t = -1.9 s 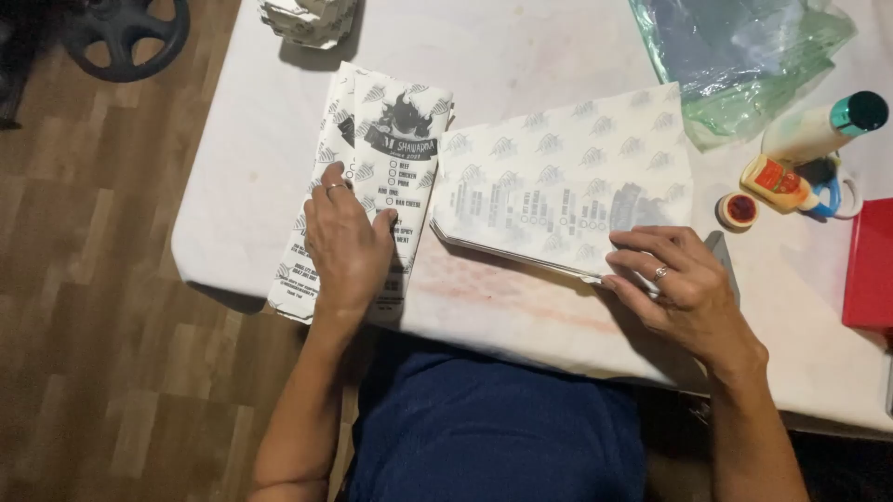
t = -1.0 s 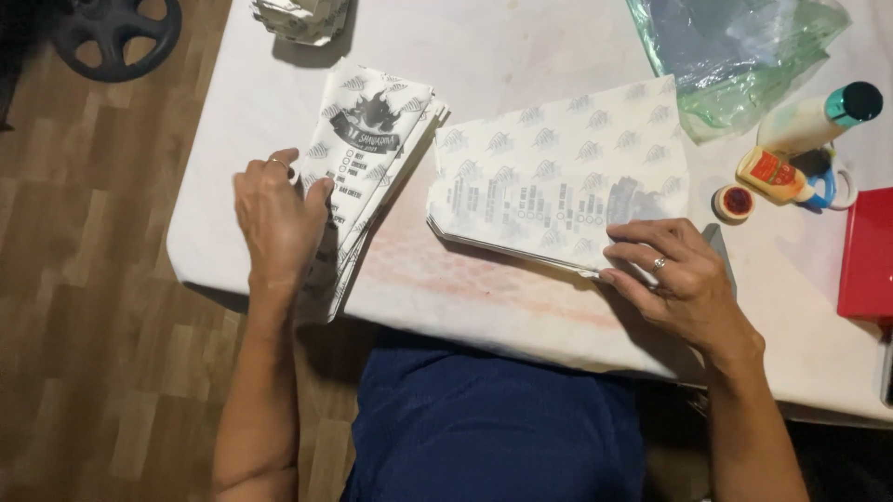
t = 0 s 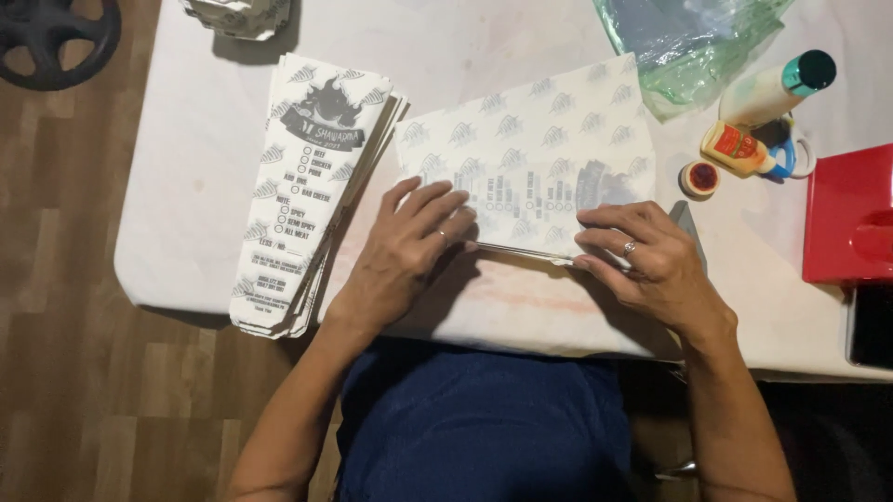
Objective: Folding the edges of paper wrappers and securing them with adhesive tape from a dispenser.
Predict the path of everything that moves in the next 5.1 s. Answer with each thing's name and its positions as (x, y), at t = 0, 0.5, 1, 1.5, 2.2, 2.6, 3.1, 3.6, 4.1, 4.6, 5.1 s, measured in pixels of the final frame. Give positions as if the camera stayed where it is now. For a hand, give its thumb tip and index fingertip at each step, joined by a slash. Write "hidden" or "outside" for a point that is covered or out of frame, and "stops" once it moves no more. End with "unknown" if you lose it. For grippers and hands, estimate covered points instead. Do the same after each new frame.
left hand: (476, 241)/(477, 217) (475, 238)/(477, 224) (477, 236)/(477, 230) (479, 232)/(472, 227) (477, 234)/(473, 227) (477, 230)/(474, 227) (473, 231)/(469, 225) (425, 223)/(420, 222) (423, 210)/(408, 215) (427, 211)/(407, 218) (449, 227)/(452, 221)
right hand: (578, 256)/(576, 243) (575, 256)/(580, 243) (574, 255)/(577, 241) (555, 252)/(563, 238) (527, 249)/(536, 236) (525, 252)/(535, 235) (528, 235)/(536, 234) (503, 239)/(507, 239) (514, 229)/(516, 228) (513, 233)/(513, 221) (518, 231)/(527, 224)

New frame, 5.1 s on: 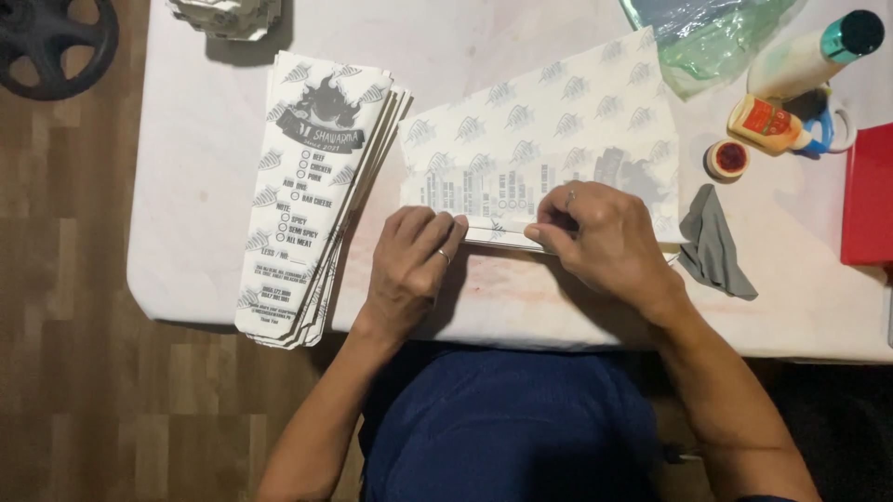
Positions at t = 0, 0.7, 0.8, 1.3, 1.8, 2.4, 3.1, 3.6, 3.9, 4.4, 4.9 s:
small round cream and red jar: (726, 159) (726, 159) (726, 159) (726, 159) (726, 159) (573, 227) (521, 230) (486, 232) (490, 231) hidden hidden
left hand: (463, 228)/(466, 221) (515, 292)/(530, 224) (513, 292)/(532, 224) (516, 290)/(523, 224) (517, 287)/(525, 224) (517, 285)/(522, 225) (515, 277)/(518, 224) (507, 271)/(473, 203) (508, 272)/(471, 206) (531, 245)/(507, 217) (425, 211)/(405, 199)
right hand: (535, 227)/(544, 220) (578, 231)/(594, 225) (583, 230)/(610, 227) (602, 225)/(625, 228) (702, 205)/(721, 212) (553, 256)/(550, 243) (622, 244)/(625, 247) (469, 246)/(471, 208) (473, 252)/(486, 205) (542, 256)/(546, 236) (545, 254)/(549, 237)

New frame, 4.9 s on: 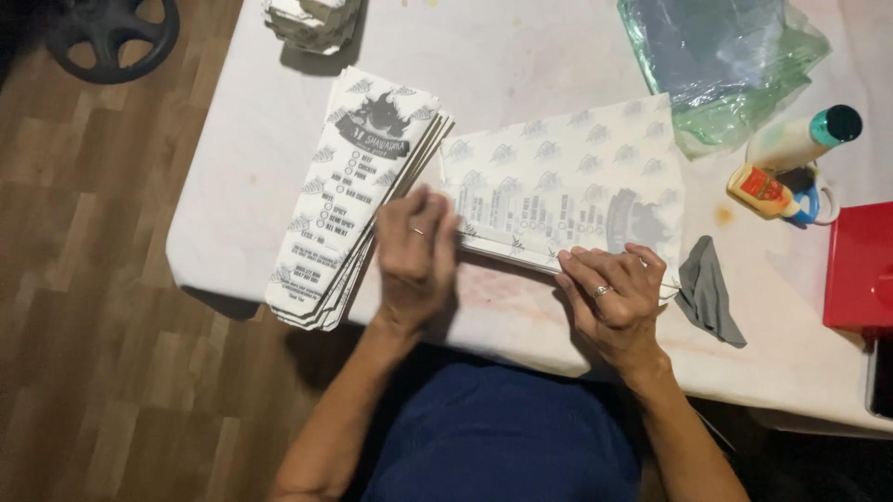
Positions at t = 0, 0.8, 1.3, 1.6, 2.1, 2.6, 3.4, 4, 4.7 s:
printed paper shawarma wrapper: (564, 191) (563, 184) (561, 166) (560, 167) (552, 177) (561, 201) (566, 205) (566, 212) (564, 216)
left hand: (456, 214)/(440, 200) (464, 256)/(461, 244) (525, 266)/(522, 226) (535, 267)/(524, 221) (531, 265)/(525, 220) (504, 236)/(505, 218) (484, 206)/(487, 209) (487, 210)/(493, 211) (520, 256)/(522, 222)
right hand: (557, 271)/(562, 254) (560, 247)/(564, 249) (558, 235)/(563, 237) (569, 105)/(570, 91) (577, 163)/(581, 173) (543, 224)/(554, 229) (608, 248)/(608, 250) (608, 250)/(612, 251) (627, 265)/(626, 259)

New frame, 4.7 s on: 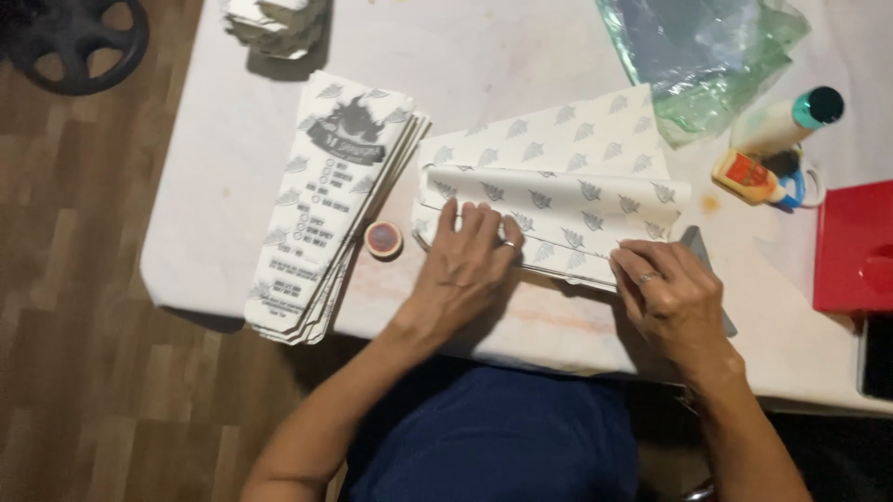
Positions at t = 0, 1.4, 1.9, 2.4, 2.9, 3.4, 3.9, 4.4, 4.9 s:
printed paper shawarma wrapper: (551, 218) (560, 216) (553, 221) (563, 214) (561, 213) (559, 219) (553, 226) (555, 222) (354, 169)
small round cream and red jar: (384, 238) (431, 166) (653, 182) (654, 213) (656, 249) (556, 170) (566, 176) (726, 218) (723, 218)
left hand: (509, 261)/(509, 226) (539, 290)/(531, 261) (537, 287)/(544, 227) (544, 291)/(547, 228) (540, 288)/(548, 224) (543, 286)/(549, 228) (540, 278)/(535, 229) (509, 222)/(511, 237) (295, 187)/(289, 135)
right hand: (618, 264)/(616, 259) (420, 181)/(409, 170) (648, 202)/(638, 171) (517, 181)/(504, 177) (635, 263)/(632, 241) (546, 191)/(535, 161) (560, 189)/(545, 169) (711, 223)/(727, 199) (711, 225)/(726, 199)

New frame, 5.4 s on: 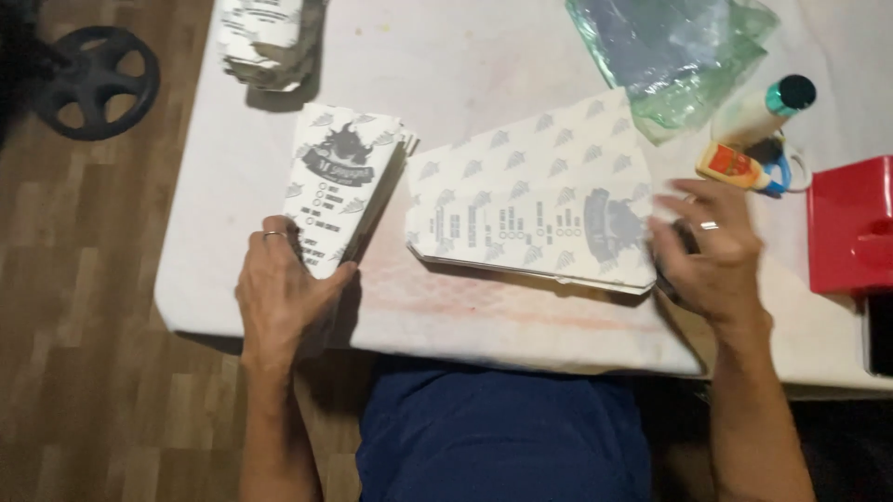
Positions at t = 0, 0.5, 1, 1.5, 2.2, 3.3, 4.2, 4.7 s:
left hand: (351, 267)/(290, 231) (386, 245)/(332, 207) (469, 259)/(471, 248) (465, 258)/(468, 248) (468, 256)/(466, 244) (462, 257)/(457, 245) (463, 252)/(459, 245) (459, 249)/(459, 243)
right hand: (656, 217)/(660, 200) (539, 271)/(545, 258) (542, 268)/(541, 253) (543, 268)/(541, 253) (544, 259)/(542, 255) (511, 259)/(514, 258) (513, 251)/(516, 253) (511, 250)/(513, 249)

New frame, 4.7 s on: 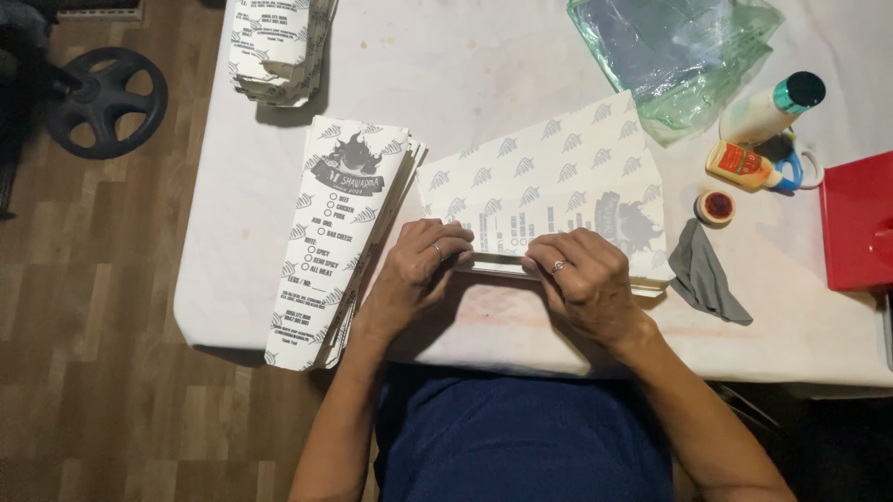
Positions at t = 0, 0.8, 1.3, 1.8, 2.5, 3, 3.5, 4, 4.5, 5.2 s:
left hand: (473, 258)/(472, 251) (451, 253)/(440, 254) (454, 241)/(437, 246) (446, 237)/(422, 238) (486, 280)/(497, 250) (526, 313)/(528, 255) (533, 329)/(537, 259) (534, 323)/(538, 257) stops
right hand: (525, 256)/(527, 255) (508, 263)/(516, 264) (514, 252)/(514, 243) (521, 251)/(520, 242) (561, 256)/(566, 255) (562, 258)/(572, 249) (593, 257)/(608, 257) (659, 250)/(674, 252) (594, 258)/(603, 240) (557, 279)/(558, 264)

